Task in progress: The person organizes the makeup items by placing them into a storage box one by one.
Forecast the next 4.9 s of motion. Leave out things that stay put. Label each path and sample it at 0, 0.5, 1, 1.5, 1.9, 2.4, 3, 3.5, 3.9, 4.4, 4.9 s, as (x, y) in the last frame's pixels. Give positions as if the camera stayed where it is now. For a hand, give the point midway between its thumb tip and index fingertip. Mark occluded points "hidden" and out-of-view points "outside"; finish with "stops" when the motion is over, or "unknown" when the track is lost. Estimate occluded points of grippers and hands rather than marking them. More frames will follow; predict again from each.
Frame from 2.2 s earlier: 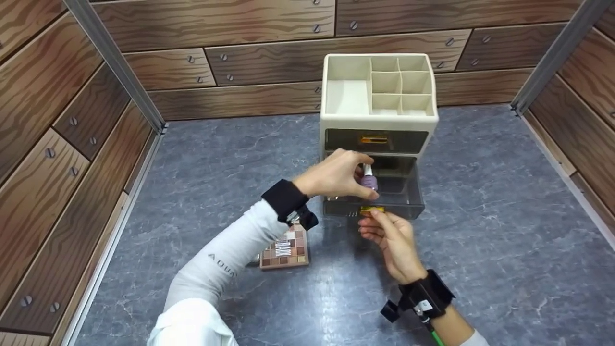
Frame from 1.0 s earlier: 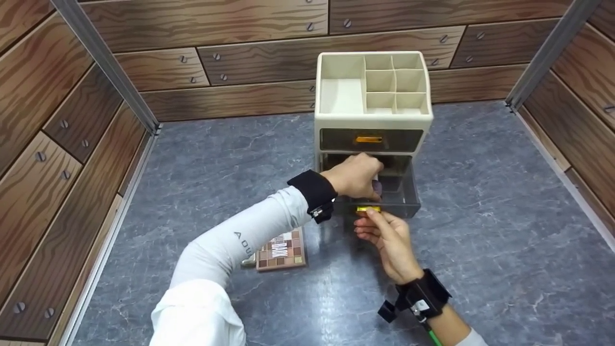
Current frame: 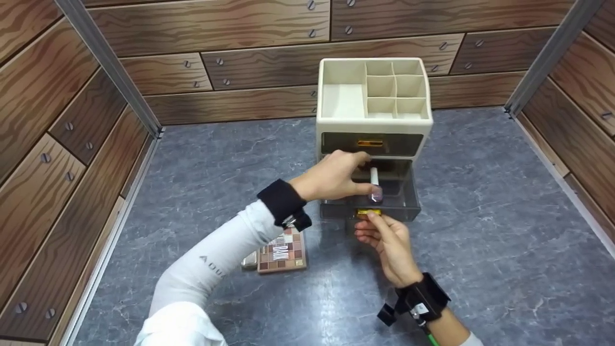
pale gold nail polish bottle: (250, 260) (250, 260) (250, 260) (250, 260) (247, 256) (247, 257) (245, 252) (257, 234) (268, 221) (293, 208) (319, 198)
left hand: (380, 181) (326, 183) (266, 224) (260, 254) (269, 258) (265, 256) (262, 251) (272, 232) (286, 222) (309, 211) (333, 201)

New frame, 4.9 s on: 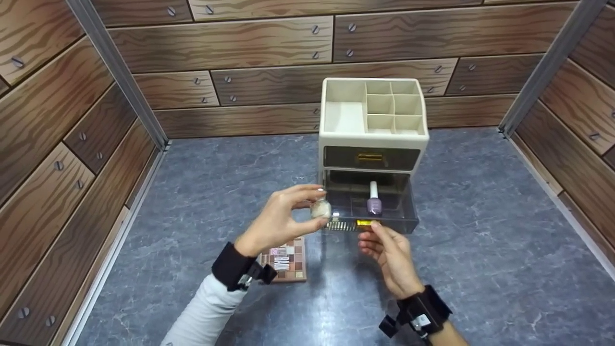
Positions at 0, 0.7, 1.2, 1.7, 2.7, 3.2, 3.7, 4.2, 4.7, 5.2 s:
pale gold nail polish bottle: (321, 208) (343, 197) (355, 195) (360, 197) (355, 188) stops
smoky clear drawer with gold handle: (369, 204) (368, 204) (368, 204) (370, 203) (369, 204) (369, 204) (369, 204) (369, 201) (372, 196) (366, 188)
left hand: (334, 212) (355, 203) (366, 199) (373, 205) (360, 154) (333, 111) (344, 130) stops
right hand: (377, 230) (377, 230) (376, 230) (376, 228) (377, 231) (377, 230) (377, 230) (378, 226) (380, 218) (372, 198)

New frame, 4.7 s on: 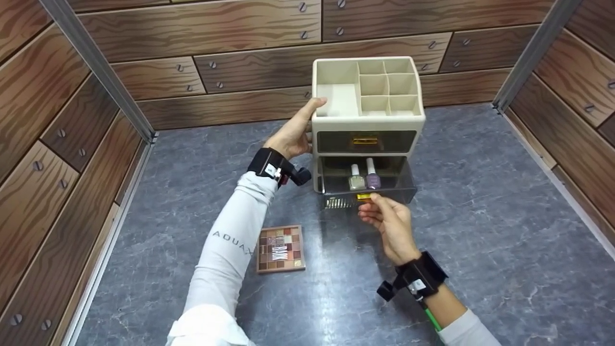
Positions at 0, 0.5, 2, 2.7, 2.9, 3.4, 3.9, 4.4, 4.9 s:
smoky clear drawer with gold handle: (368, 181) (362, 173) (361, 162) stops
smoky clear drawer with gold handle: hidden hidden (358, 182) (359, 182) (359, 183) (359, 191) (360, 197) (362, 205) (366, 209)
right hand: (377, 202) (368, 182) (364, 183) (364, 185) (364, 188) (366, 198) (367, 208) (369, 220) (373, 226)

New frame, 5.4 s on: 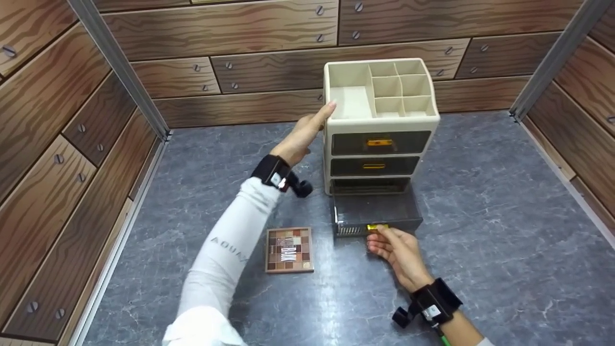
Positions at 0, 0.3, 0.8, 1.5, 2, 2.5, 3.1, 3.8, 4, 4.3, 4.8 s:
square eyeshadow palette: (289, 250) (289, 250) (289, 250) (292, 250) (292, 249) (291, 246) (315, 224) (351, 201) (360, 203) (368, 203) (373, 203)
left hand: (340, 118) (323, 143) (316, 214) (302, 256) (300, 253) (299, 250) (322, 228) (358, 208) (366, 210) (373, 210) (374, 217)

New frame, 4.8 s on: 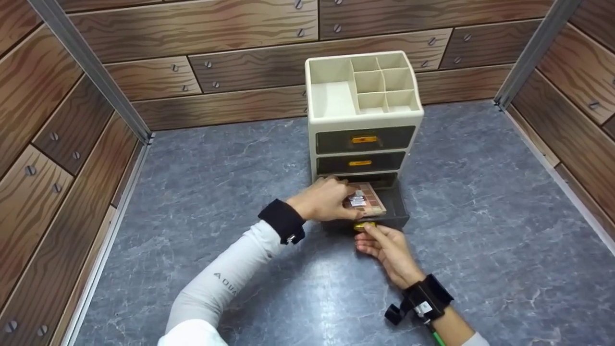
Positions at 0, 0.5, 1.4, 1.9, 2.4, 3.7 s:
left hand: (363, 214) (360, 215) (388, 181) (351, 95) (321, 89) (337, 122)

